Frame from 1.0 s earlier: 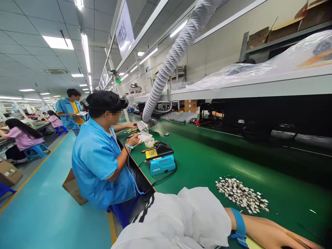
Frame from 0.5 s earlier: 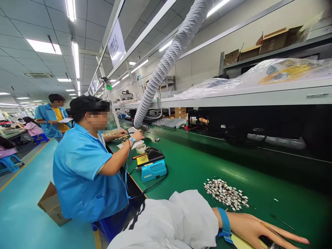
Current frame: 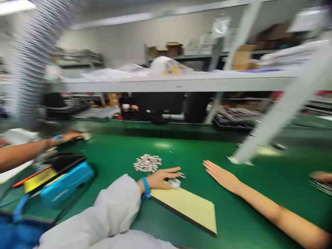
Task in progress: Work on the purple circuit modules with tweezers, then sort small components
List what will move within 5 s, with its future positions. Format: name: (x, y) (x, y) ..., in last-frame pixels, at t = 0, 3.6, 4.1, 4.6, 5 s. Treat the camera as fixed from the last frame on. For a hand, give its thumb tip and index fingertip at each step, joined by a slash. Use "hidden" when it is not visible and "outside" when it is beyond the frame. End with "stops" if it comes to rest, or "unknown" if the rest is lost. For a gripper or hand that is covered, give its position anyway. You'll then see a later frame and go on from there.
metal tweezers with yellow end: (176, 174) (225, 159) (254, 148) (278, 140) (236, 152)
purple circuit module: (174, 183) (176, 136) (170, 130) (136, 141) (137, 140)
left hand: (176, 191)/(183, 175) (177, 155)/(177, 133) (167, 144)/(167, 125) (138, 142)/(136, 136) (164, 183)/(174, 179)

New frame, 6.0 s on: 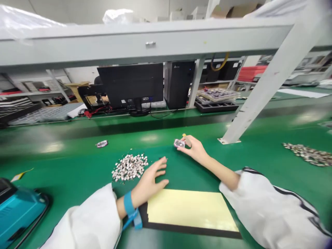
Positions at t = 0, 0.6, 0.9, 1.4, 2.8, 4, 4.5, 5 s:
metal tweezers with yellow end: (186, 138) (179, 176) (192, 169) (193, 185) (198, 176) (203, 185) (200, 184) (203, 185)
purple circuit module: (179, 144) (175, 176) (172, 179) stops
left hand: (167, 182)/(168, 160) (174, 184)/(174, 176) (172, 189)/(175, 174) (171, 189)/(176, 179) (172, 189)/(172, 190) (174, 191)/(171, 184) (173, 191)/(171, 183) (173, 191)/(171, 186)
right hand: (178, 149)/(181, 143) (180, 175)/(182, 180) (183, 171)/(185, 175) (183, 187)/(179, 188) (186, 184)/(187, 179) (187, 191)/(187, 186) stops

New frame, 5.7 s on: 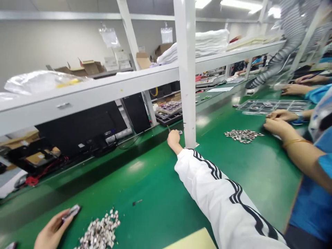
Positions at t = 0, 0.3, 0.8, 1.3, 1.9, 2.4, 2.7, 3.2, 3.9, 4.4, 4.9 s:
metal tweezers with yellow end: (169, 129) (168, 138) (166, 159) (162, 198) (169, 199) (173, 205) (175, 209) (177, 211) (204, 204) (188, 213) (179, 208)
purple circuit module: (72, 213) (69, 212) (47, 240) stops
purple circuit module: (179, 132) (172, 143) (147, 181) (150, 209) (161, 233) (158, 230) (155, 227) (155, 226) (153, 229) (152, 228) (149, 230)
left hand: (72, 211)/(71, 209) (71, 212)/(67, 207) (90, 217)/(89, 201) (164, 237)/(151, 201) (172, 248)/(161, 213) (164, 237)/(167, 220) (167, 235)/(163, 222) (163, 232)/(159, 208) (163, 233)/(158, 210) (164, 234)/(161, 232) (163, 236)/(157, 244)
right hand: (168, 134)/(171, 132) (175, 131)/(178, 131) (152, 183)/(149, 172) (156, 216)/(165, 208) (161, 197)/(171, 209) (170, 223)/(167, 215) (170, 226)/(166, 224) (175, 217)/(170, 212) (225, 153)/(220, 154) (179, 217)/(175, 210) (171, 218)/(168, 214)

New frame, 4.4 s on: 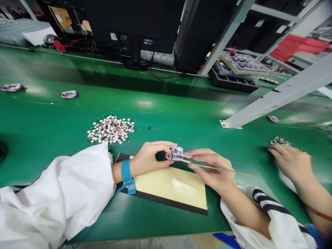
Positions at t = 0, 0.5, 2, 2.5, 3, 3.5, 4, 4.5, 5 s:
metal tweezers with yellow end: (213, 167) (215, 159) (214, 164) (214, 167) (215, 167) (219, 172) (218, 175) (228, 157) (184, 170)
purple circuit module: (175, 154) (178, 154) (176, 155) (175, 154) (173, 154) (174, 154) (176, 154) (171, 149) (90, 100)
left hand: (174, 162)/(171, 159) (175, 163)/(167, 163) (174, 162)/(175, 157) (174, 164)/(175, 158) (174, 165)/(175, 153) (175, 164)/(175, 156) (175, 165)/(173, 158) (171, 154)/(170, 151) (100, 99)/(100, 95)
right hand: (197, 162)/(199, 156) (193, 159)/(198, 156) (192, 165)/(199, 163) (192, 167)/(197, 166) (193, 168)/(199, 167) (194, 169)/(199, 168) (192, 172)/(199, 170) (203, 156)/(212, 152) (180, 173)/(181, 171)

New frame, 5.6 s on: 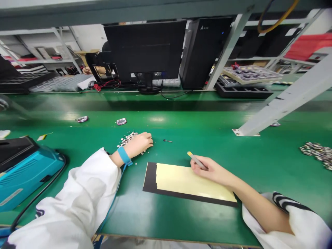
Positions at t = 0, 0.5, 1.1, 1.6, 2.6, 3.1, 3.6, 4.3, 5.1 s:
metal tweezers with yellow end: (198, 162) (174, 167) (161, 168) (173, 157) (179, 153) (186, 147) (179, 158) (168, 169) (180, 151)
yellow and black sheet: (189, 183) (186, 178) (190, 173) stops
small white component: hidden hidden (157, 160) (158, 156) (166, 161) (181, 151) stops
left hand: (153, 145)/(152, 145) (155, 139)/(155, 138) (156, 161)/(161, 159) (157, 158)/(159, 156) (164, 164)/(170, 155) (163, 177)/(164, 170) (155, 137)/(153, 135) (167, 157)/(169, 156) (164, 158)/(168, 151)
right hand: (191, 169)/(197, 171) (174, 169)/(172, 165) (158, 170)/(158, 165) (164, 162)/(166, 164) (165, 162)/(173, 164) (174, 156)/(179, 155) (177, 159)/(177, 157) (166, 173)/(166, 164) (168, 156)/(169, 159)

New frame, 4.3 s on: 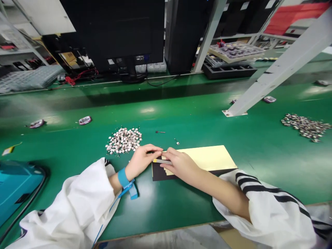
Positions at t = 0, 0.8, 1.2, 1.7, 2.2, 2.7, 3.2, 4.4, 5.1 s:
metal tweezers with yellow end: (163, 162) (174, 142) (171, 144) (173, 141) (175, 139) (178, 139) (183, 136) (162, 162) (176, 144)
yellow and black sheet: (194, 162) (194, 162) (194, 162) (194, 162) (194, 162) (194, 162) (194, 162) (187, 155) (194, 160)
small white component: (162, 151) (159, 149) (158, 151) (160, 150) (163, 150) (165, 150) (176, 142) (180, 140) (180, 140)
small white component: hidden hidden hidden hidden hidden hidden hidden (153, 133) (150, 140)
right hand: (162, 166)/(161, 157) (162, 149)/(163, 152) (160, 151)/(163, 154) unknown

